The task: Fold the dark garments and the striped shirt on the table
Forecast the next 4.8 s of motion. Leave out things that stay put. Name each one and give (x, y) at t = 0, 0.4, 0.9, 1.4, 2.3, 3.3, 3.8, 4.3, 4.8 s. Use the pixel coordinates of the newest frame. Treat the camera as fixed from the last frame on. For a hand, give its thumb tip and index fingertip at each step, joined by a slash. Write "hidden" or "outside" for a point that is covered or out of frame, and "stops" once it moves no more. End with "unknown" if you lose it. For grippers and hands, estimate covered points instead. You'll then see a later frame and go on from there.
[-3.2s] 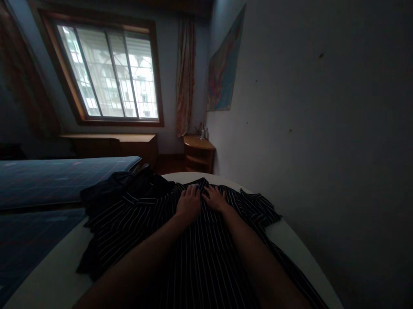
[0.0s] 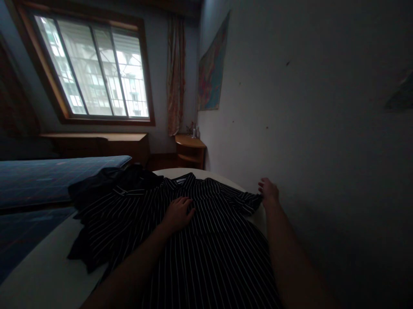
left hand: (194, 208)/(193, 202) (195, 209)/(193, 201) (196, 212)/(196, 203) (195, 208)/(194, 200) (202, 202)/(203, 199) (200, 204)/(199, 190) (194, 211)/(199, 196) (205, 238)/(211, 221) (208, 241)/(208, 245)

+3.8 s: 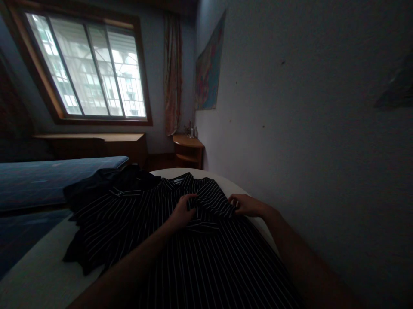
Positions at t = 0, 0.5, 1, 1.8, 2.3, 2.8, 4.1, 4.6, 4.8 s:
black pinstriped shirt: (193, 245) (194, 248) (194, 247) (194, 245) (193, 241) (192, 234) (193, 236) (193, 241) (192, 243)
left hand: (192, 210)/(197, 196) (202, 237)/(208, 220) (205, 240)/(205, 244) (225, 271)/(234, 263) (207, 220)/(215, 223) (210, 229)/(217, 227) (215, 239)/(216, 222) (204, 230)/(209, 222) (195, 223)/(204, 218)
right hand: (237, 213)/(229, 205) (244, 210)/(236, 209) (244, 212)/(233, 211) (219, 205)/(219, 196) (217, 187)/(215, 183) (212, 183)/(213, 180) (212, 195)/(217, 189) (247, 198)/(242, 198) (246, 211)/(240, 209)

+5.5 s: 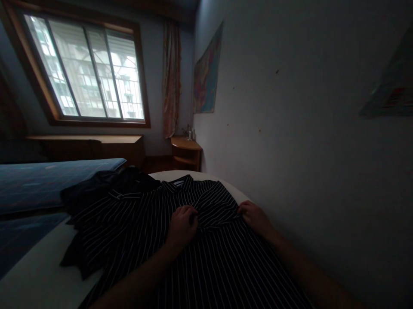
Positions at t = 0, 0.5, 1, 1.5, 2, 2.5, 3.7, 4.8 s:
left hand: (195, 217)/(198, 214) (211, 236)/(206, 238) (207, 238)/(208, 219) (208, 238)/(209, 220) (208, 235)/(207, 217) (208, 235)/(204, 213) (195, 206)/(194, 196) (189, 194)/(190, 195)
right hand: (244, 213)/(238, 214) (223, 213)/(226, 213) (209, 209)/(212, 200) (208, 190)/(215, 186) (206, 187)/(211, 183) (225, 192)/(229, 193) (223, 233)/(218, 221) (227, 230)/(224, 228)

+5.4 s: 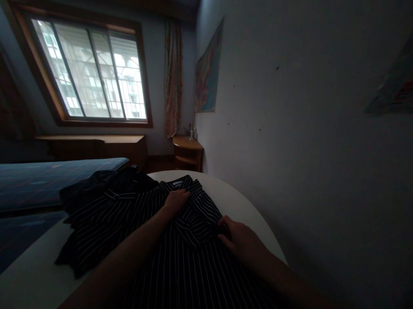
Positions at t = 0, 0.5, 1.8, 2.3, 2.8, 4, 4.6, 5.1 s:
black pinstriped shirt: (183, 247) (182, 246) (179, 245) (185, 237) (187, 236) (185, 248) (179, 245) (178, 242)
left hand: (185, 197)/(188, 198) (190, 187)/(188, 189) (191, 199)/(187, 192) (198, 191)/(194, 185) (205, 188)/(203, 184) (200, 222)/(201, 207) (151, 215)/(161, 207) (123, 168)/(125, 165)
right hand: (222, 236)/(219, 228) (235, 258)/(228, 252) (187, 246)/(190, 222) (192, 228)/(196, 210) (195, 219)/(197, 203) (206, 304)/(203, 295) (200, 288)/(195, 246) (208, 269)/(204, 247)

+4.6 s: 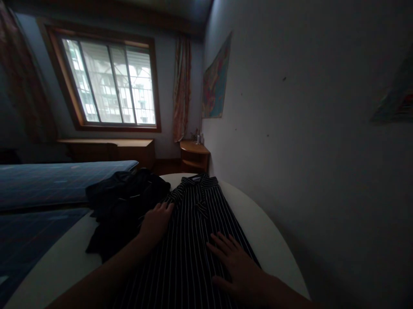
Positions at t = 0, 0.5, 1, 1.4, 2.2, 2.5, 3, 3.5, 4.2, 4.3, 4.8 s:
black pinstriped shirt: (192, 243) (190, 241) (189, 238) (190, 238) (204, 238) (205, 236) (208, 231) stops
left hand: (165, 213)/(174, 207) (142, 170)/(143, 167) (140, 176)/(135, 190) (166, 203)/(165, 202) (170, 192)/(173, 191) (173, 193)/(172, 189) (172, 203)/(176, 200) (172, 200)/(176, 195) (163, 203)/(165, 195) (160, 207)/(165, 196) (153, 205)/(150, 202)
right hand: (213, 283)/(206, 244) (220, 266)/(215, 246) (202, 223)/(205, 212) (194, 219)/(196, 204) (214, 227)/(215, 211) (211, 212)/(215, 209) (191, 187)/(189, 186) (190, 184)/(189, 183) (174, 199)/(181, 194) stops

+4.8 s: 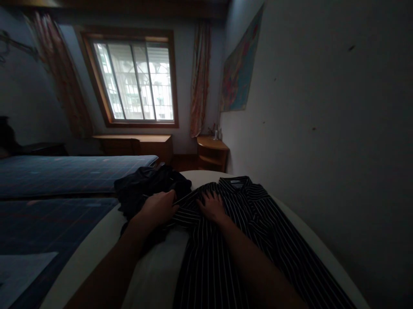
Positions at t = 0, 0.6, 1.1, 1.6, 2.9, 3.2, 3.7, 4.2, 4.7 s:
black pinstriped shirt: (236, 240) (236, 241) (235, 242) (236, 242) (237, 242) (238, 243) (239, 243) (238, 249) (238, 249)
left hand: (176, 205)/(173, 202) (175, 230)/(175, 234) (184, 203)/(187, 196) (187, 206)/(186, 195) unknown
right hand: (197, 200)/(202, 192) (199, 199)/(200, 192) (189, 204)/(186, 201) (200, 188)/(196, 188) (205, 184)/(198, 190) (203, 191)/(202, 196) (206, 201)/(205, 195) (228, 226)/(235, 230) (249, 208)/(242, 201)

